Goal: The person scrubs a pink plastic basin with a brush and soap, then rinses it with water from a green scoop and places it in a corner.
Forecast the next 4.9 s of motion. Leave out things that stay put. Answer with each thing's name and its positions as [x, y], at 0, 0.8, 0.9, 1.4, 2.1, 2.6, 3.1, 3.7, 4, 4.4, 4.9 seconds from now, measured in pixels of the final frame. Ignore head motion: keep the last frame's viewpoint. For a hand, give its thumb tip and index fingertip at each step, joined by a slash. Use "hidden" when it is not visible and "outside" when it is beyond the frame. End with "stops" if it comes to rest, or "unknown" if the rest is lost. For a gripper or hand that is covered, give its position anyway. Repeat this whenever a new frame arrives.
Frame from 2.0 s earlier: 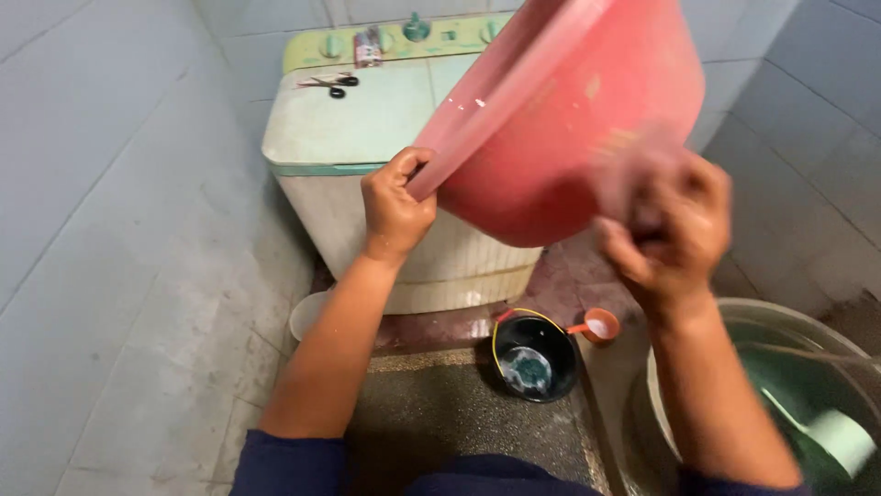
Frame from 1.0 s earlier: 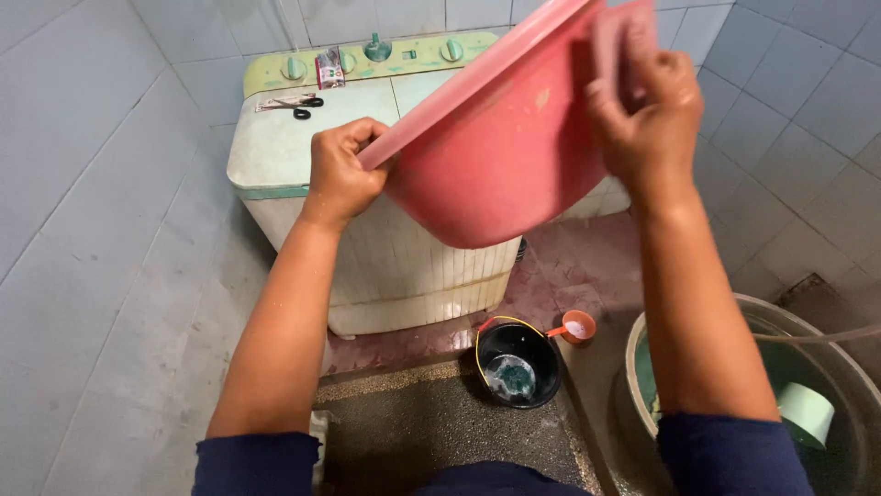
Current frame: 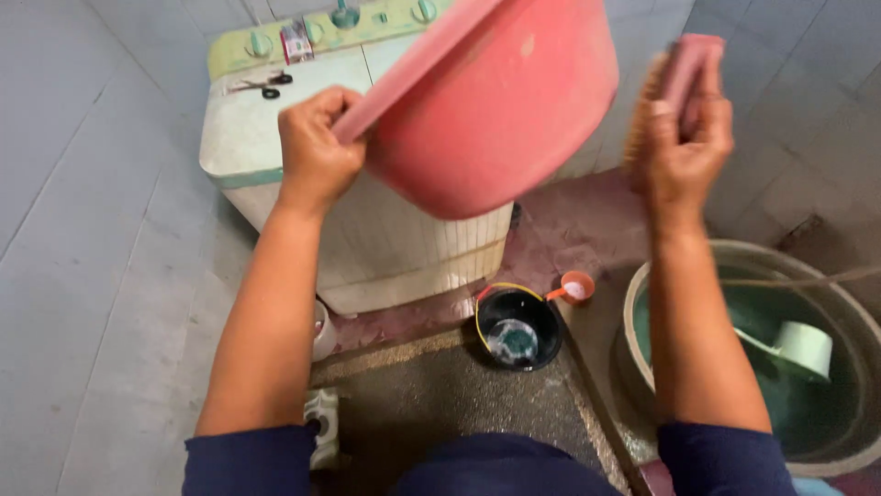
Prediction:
pink plastic basin: [485, 99] [460, 108] [474, 102] [493, 96] [534, 93] [523, 101] [588, 94] [507, 77] [494, 62] [474, 45] [410, 25]
pink scrub brush with yellow bristles: [674, 99] [603, 82] [644, 75] [574, 44] [641, 94] [660, 44] [772, 51] [636, 56] [621, 31] [617, 29] [539, 61]
left hand: [362, 117]/[365, 115] [345, 150]/[348, 146] [351, 143]/[352, 138] [395, 110]/[404, 98] [437, 97]/[449, 79] [414, 139]/[403, 110] [498, 68]/[504, 40] outside [470, 17]/outside [412, 19]/[414, 4] outside
right hand: [657, 107]/[706, 55] [592, 103]/[615, 79] [627, 79]/[656, 53] [562, 100]/[590, 12] [627, 116]/[691, 25] [670, 41]/outside [768, 36]/outside [591, 76]/[667, 18] [555, 78]/outside [559, 57]/outside [522, 53]/[565, 17]

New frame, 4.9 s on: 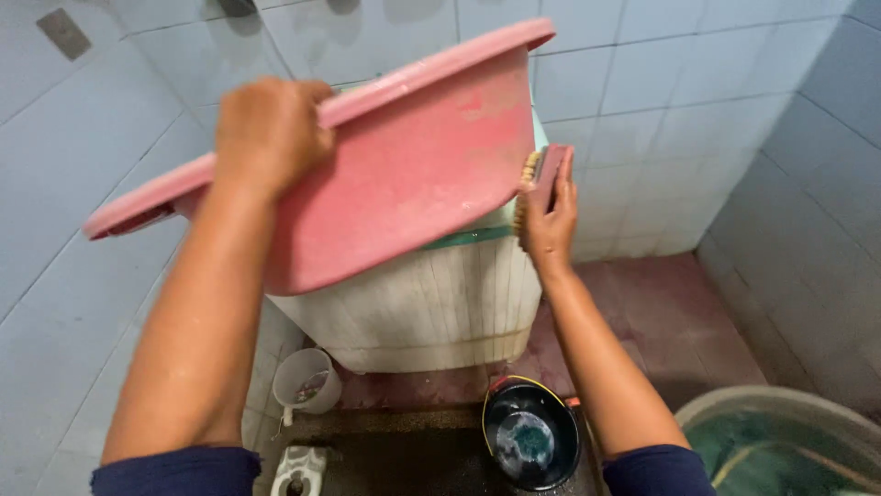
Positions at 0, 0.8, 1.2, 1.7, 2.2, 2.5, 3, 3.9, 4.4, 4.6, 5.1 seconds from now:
pink plastic basin: [374, 165] [367, 147] [363, 150] [359, 166] [362, 163] [368, 157] [365, 174] [371, 172] [373, 168] [375, 170] [383, 166]
pink scrub brush with yellow bristles: [540, 190] [516, 135] [527, 151] [477, 155] [459, 176] [514, 149] [482, 180] [440, 181] [504, 105] [517, 113] [523, 133]
left hand: [319, 122]/[326, 104] [321, 107]/[309, 89] [278, 122]/[283, 112] [280, 118]/[281, 101] [293, 106]/[288, 107] [292, 114]/[293, 107] [302, 125]/[302, 120] [316, 134]/[321, 123] [326, 131]/[330, 119] [332, 130]/[332, 115] [340, 129]/[346, 107]
right hand: [519, 182]/[576, 145] [507, 148]/[526, 113] [518, 162]/[547, 119] [464, 175]/[475, 121] [450, 203]/[456, 145] [504, 168]/[524, 112] [469, 204]/[485, 146] [431, 213]/[431, 154] [485, 139]/[505, 77] [505, 129]/[532, 73] [507, 152]/[534, 107]

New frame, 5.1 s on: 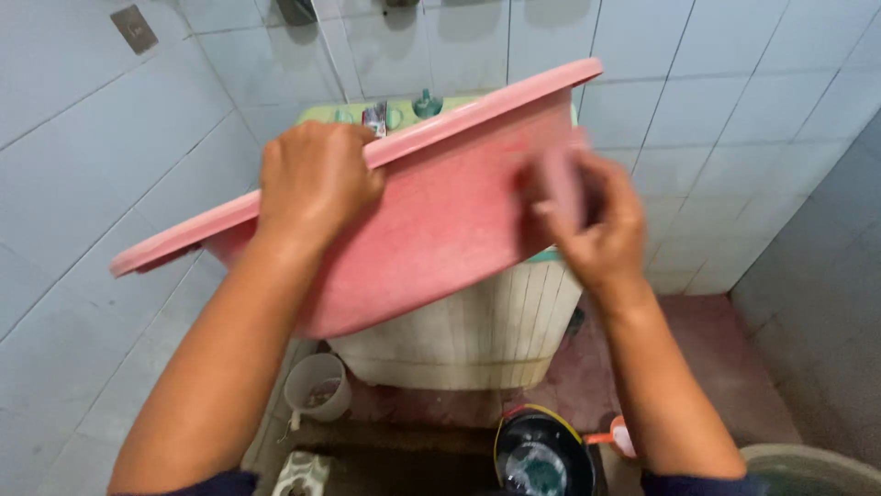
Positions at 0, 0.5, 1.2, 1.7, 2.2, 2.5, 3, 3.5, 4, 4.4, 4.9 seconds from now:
pink plastic basin: [406, 207] [380, 188] [384, 211] [381, 231] [397, 237] [392, 229] [378, 248] [421, 196] [466, 207] [465, 212] [483, 203]
pink scrub brush with yellow bristles: [560, 183] [576, 128] [442, 127] [457, 119] [516, 130] [625, 136] [640, 267] [710, 287] [714, 293] [710, 301] [562, 252]
left hand: [363, 167]/[371, 144] [316, 142]/[323, 134] [358, 150]/[352, 138] [336, 180]/[340, 174] [357, 203]/[353, 198] [321, 225]/[324, 221] [350, 265]/[349, 267] [393, 238]/[387, 241] [377, 275]/[298, 256] [362, 285]/[343, 273] [392, 268]/[369, 261]
right hand: [542, 203]/[574, 156] [566, 139]/[589, 101] [426, 173]/[448, 98] [451, 149]/[467, 93] [501, 159]/[529, 107] [609, 148]/[639, 117] [623, 261]/[623, 267] [687, 293]/[681, 269] [668, 301]/[741, 245] [672, 312]/[716, 267] unknown

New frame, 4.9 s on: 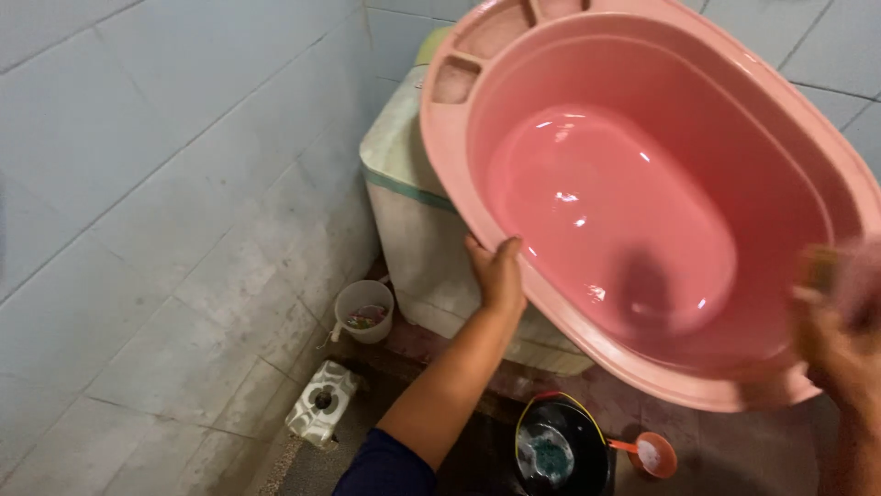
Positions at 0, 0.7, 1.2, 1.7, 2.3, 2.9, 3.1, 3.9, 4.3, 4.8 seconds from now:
pink plastic basin: [647, 204] [626, 209] [619, 184] [554, 156] [541, 144] [554, 150] [555, 156] [559, 157] [567, 167] [573, 170]
pink scrub brush with yellow bristles: [707, 283] [561, 185] [569, 190] [520, 73] [508, 18] [484, 119] [464, 84] [433, 58] [473, 29] [475, 21]
left hand: [517, 239]/[487, 222] [492, 270]/[465, 249] [434, 131]/[424, 119] [434, 150]/[428, 140] [430, 152]/[430, 147] [430, 148]/[428, 143] [434, 151]/[429, 146] [433, 162]/[430, 158] stops

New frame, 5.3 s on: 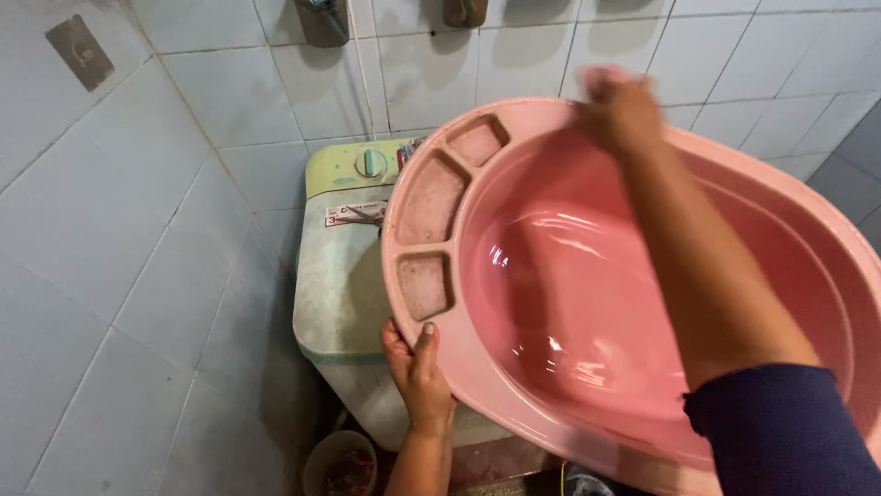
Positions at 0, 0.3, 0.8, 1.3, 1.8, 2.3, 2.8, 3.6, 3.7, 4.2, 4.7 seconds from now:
pink plastic basin: [633, 289] [636, 283] [625, 284] [611, 284] [610, 291] [617, 291] [652, 312] [574, 303] [568, 296] [619, 317] [641, 310]
pink scrub brush with yellow bristles: [603, 87] [441, 100] [443, 108] [486, 111] [446, 203] [441, 289] [646, 119] [764, 153] [858, 200] [804, 177] [497, 100]
left hand: [428, 325]/[412, 313] [429, 326]/[413, 313] [436, 327]/[423, 316] [438, 328]/[423, 316] [440, 326]/[424, 312] [418, 320]/[419, 313] [435, 335]/[411, 313] [393, 334]/[376, 315] [395, 333]/[378, 313] [433, 341]/[416, 313] [425, 331]/[409, 316]
right hand: [572, 106]/[593, 99] [446, 134]/[442, 102] [454, 141]/[441, 108] [477, 148]/[466, 117] [455, 234]/[441, 192] [460, 328]/[423, 284] [618, 143]/[653, 98] [731, 151]/[762, 138] [815, 196]/[849, 188] [768, 185]/[813, 160] [476, 135]/[485, 93]

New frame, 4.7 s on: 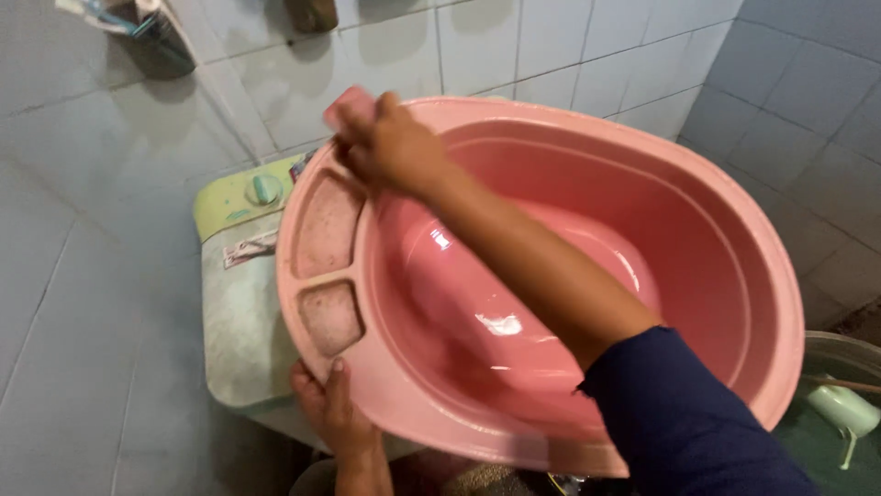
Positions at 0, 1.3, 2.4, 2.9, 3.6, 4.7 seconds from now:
pink plastic basin: [540, 287] [554, 282] [524, 287] [518, 285] [512, 282] [552, 294]
pink scrub brush with yellow bristles: [354, 114] [413, 95] [354, 115] [390, 96] [346, 120] [378, 184]
left hand: [338, 363]/[321, 351] [365, 356]/[351, 346] [364, 361]/[352, 348] stops
right hand: [342, 153]/[341, 110] [409, 119]/[410, 81] [347, 152]/[338, 121] [375, 118]/[374, 98] [345, 165]/[334, 132] [384, 228]/[358, 179]

